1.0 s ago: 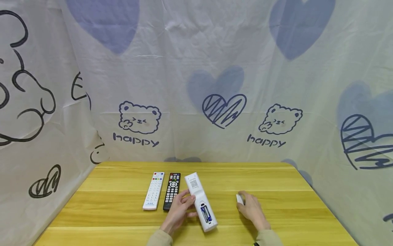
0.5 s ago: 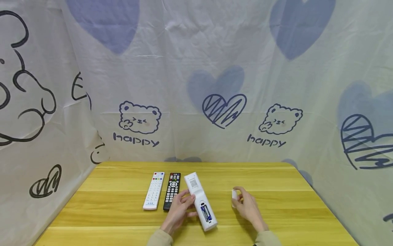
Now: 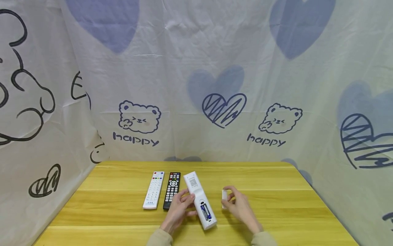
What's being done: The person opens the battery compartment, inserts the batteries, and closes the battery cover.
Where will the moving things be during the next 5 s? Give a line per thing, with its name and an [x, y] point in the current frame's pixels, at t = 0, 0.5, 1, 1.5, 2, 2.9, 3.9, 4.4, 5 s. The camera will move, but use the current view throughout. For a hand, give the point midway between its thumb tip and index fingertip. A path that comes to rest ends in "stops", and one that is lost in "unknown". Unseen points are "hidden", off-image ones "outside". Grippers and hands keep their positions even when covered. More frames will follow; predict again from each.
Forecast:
white battery cover: [225, 198] [219, 199] [215, 200] [210, 203] [207, 208] [206, 210] [207, 213] stops
right hand: [220, 192] [215, 194] [211, 195] [206, 198] [202, 201] [202, 203] [202, 203] [203, 204] [206, 203]

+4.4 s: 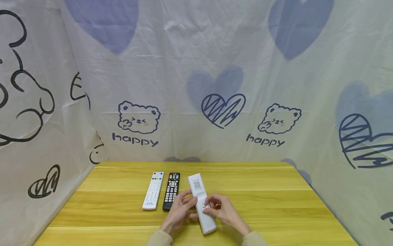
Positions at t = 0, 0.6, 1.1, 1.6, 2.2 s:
right hand: [203, 204] [206, 204] [206, 202] [210, 199] unknown

